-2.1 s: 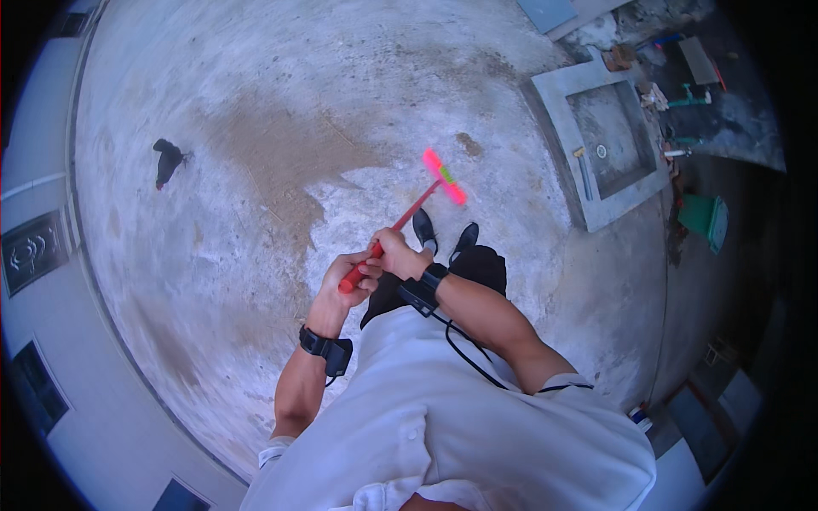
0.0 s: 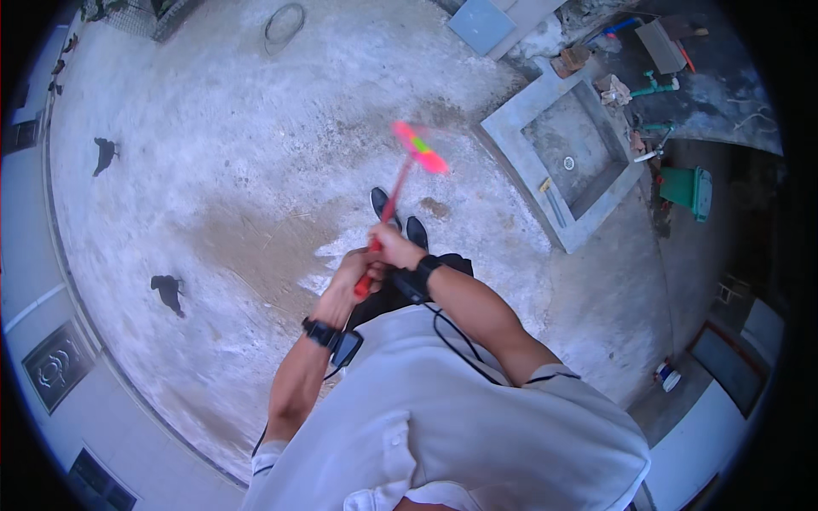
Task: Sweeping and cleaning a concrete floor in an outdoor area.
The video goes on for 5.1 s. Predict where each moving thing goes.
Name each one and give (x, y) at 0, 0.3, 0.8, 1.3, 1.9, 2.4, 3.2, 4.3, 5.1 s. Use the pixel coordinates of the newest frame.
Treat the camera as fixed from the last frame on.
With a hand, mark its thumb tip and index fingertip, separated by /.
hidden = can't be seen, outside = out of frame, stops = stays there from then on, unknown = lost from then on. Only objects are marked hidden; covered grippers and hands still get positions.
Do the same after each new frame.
red-handled broom with pink head: (395, 195) (306, 167) (475, 97) (534, 91) (521, 85) (512, 84) (457, 112) (449, 139) (361, 155)
left hand: (380, 253)/(377, 255) (338, 230)/(334, 228) (477, 142)/(474, 142) (553, 133)/(551, 133) (544, 119)/(541, 120) (520, 127)/(517, 125) (454, 161)/(448, 161) (434, 182)/(437, 180) (370, 204)/(369, 200)
right hand: (372, 229)/(374, 233) (309, 211)/(313, 218) (456, 131)/(459, 136) (526, 114)/(527, 121) (499, 120)/(497, 123) (489, 117)/(488, 122) (427, 148)/(425, 152) (426, 180)/(426, 181) (362, 197)/(368, 200)

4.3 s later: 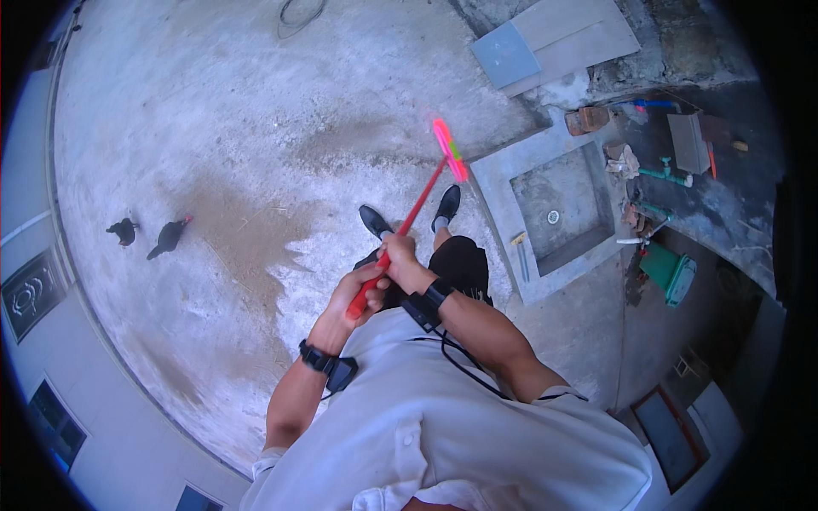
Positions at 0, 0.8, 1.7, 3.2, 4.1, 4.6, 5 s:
red-handled broom with pink head: (414, 211) (325, 210) (348, 181) (310, 83) (301, 6) outside outside
left hand: (379, 265)/(385, 261) (318, 272)/(318, 266) (321, 239)/(322, 242) (301, 140)/(301, 142) (270, 94)/(277, 95) outside/(326, 1) outside
right hand: (386, 238)/(385, 240) (322, 241)/(326, 247) (337, 214)/(338, 218) (305, 141)/(307, 148) outside outside outside

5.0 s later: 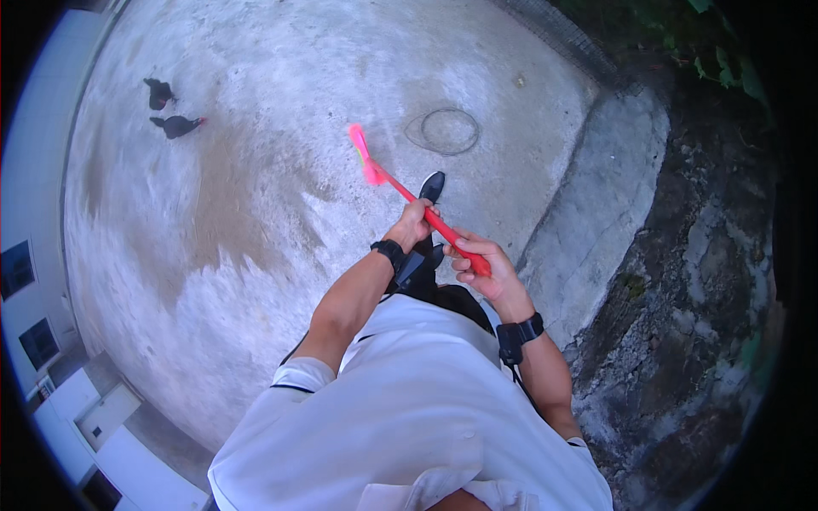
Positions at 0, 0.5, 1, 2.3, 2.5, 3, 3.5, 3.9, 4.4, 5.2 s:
red-handled broom with pink head: (408, 195) (509, 125) (457, 110) (553, 83) (487, 57) (547, 57) (420, 27) (440, 18) outside outside
coil of dark wire: (447, 130) (494, 128) (555, 118) stops
left hand: (430, 202)/(432, 203) (535, 154)/(532, 153) (487, 138)/(488, 140) (575, 128)/(573, 126) (508, 93)/(509, 95) (562, 97)/(558, 95) (454, 57)/(454, 59) (470, 57)/(466, 57) (495, 21)/(493, 20) outside
right hand: (463, 242)/(451, 231) (558, 167)/(553, 161) (534, 143)/(520, 137) (607, 132)/(606, 127) (563, 87)/(554, 85) (563, 71)/(563, 72) (476, 40)/(469, 40) (480, 42)/(477, 40) (505, 3)/(504, 2) outside

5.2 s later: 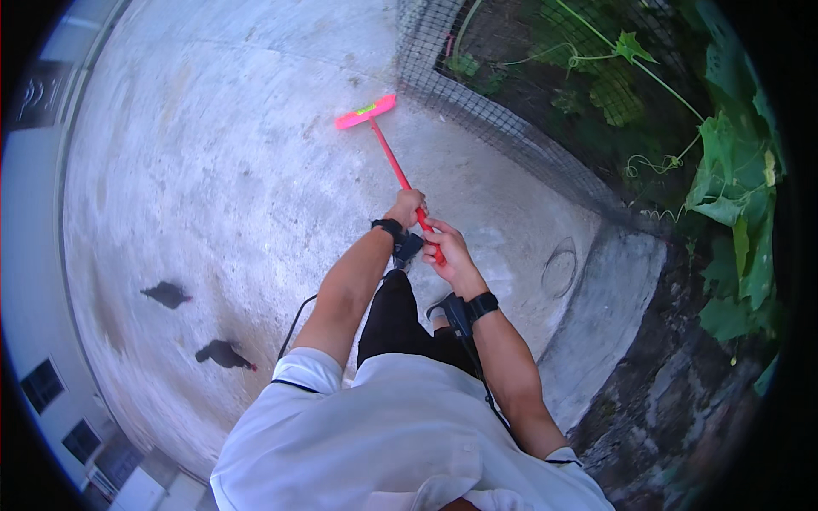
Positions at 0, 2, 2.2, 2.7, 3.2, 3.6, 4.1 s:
red-handled broom with pink head: (399, 172) (471, 213) (535, 273) (483, 278) (451, 279) (541, 321) (449, 258)
left hand: (422, 192)/(422, 196) (479, 267)/(476, 265) (523, 312)/(521, 310) (480, 292)/(479, 294) (451, 294)/(448, 296) (532, 332)/(526, 330) (462, 271)/(460, 271)
right hand: (426, 232)/(425, 220) (496, 292)/(494, 282) (518, 341)/(523, 332) (506, 370)/(513, 358) (471, 344)/(474, 346) (503, 389)/(508, 395) (484, 324)/(484, 327)

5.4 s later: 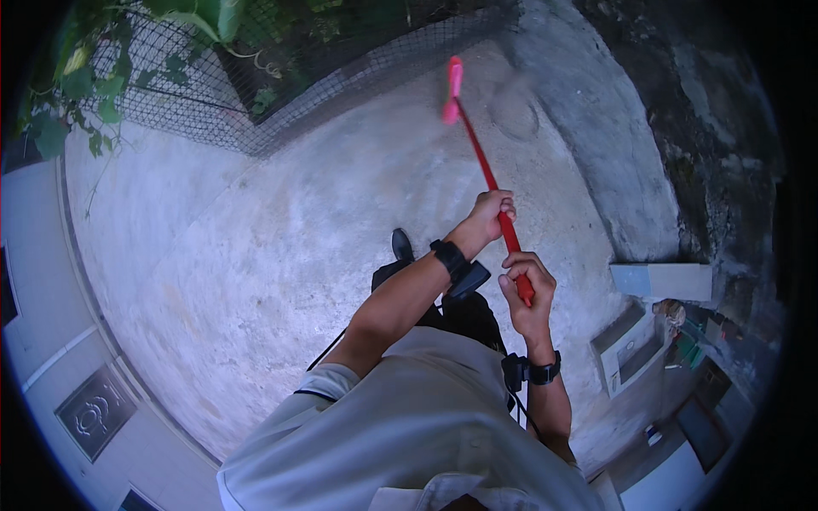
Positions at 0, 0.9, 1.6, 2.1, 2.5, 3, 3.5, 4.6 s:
red-handled broom with pink head: (487, 172) (570, 246) (592, 251) (598, 270) (588, 203) (627, 286) (643, 324) (653, 290)
left hand: (510, 192)/(500, 197) (549, 267)/(543, 267) (569, 248)/(566, 244) (572, 272)/(567, 265) (556, 204)/(552, 197) (602, 285)/(599, 280) (626, 327)/(624, 323) (637, 287)/(634, 283)
right hand: (503, 274)/(513, 276) (563, 339)/(574, 335) (586, 275)/(586, 288) (588, 279)/(590, 289) (584, 227)/(585, 243) (619, 293)/(620, 298) (640, 327)/(640, 333) (646, 307)/(649, 308)

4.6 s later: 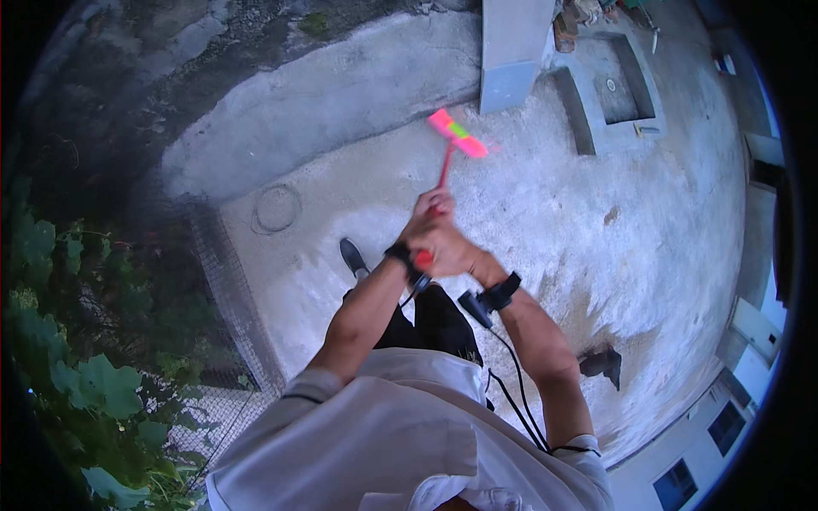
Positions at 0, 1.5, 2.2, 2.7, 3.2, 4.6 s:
red-handled broom with pink head: (442, 179) (410, 249) (429, 211) (354, 254) (376, 232) (276, 310)
left hand: (443, 188)/(433, 197) (425, 309)/(418, 309) (416, 258)/(413, 262) (369, 305)/(369, 310) (368, 287)/(366, 290) (286, 363)/(287, 365)
right hand: (423, 262)/(428, 253) (413, 253)/(413, 265) (422, 223)/(417, 233) (364, 278)/(369, 285) (375, 255)/(374, 262) (284, 326)/(284, 331)

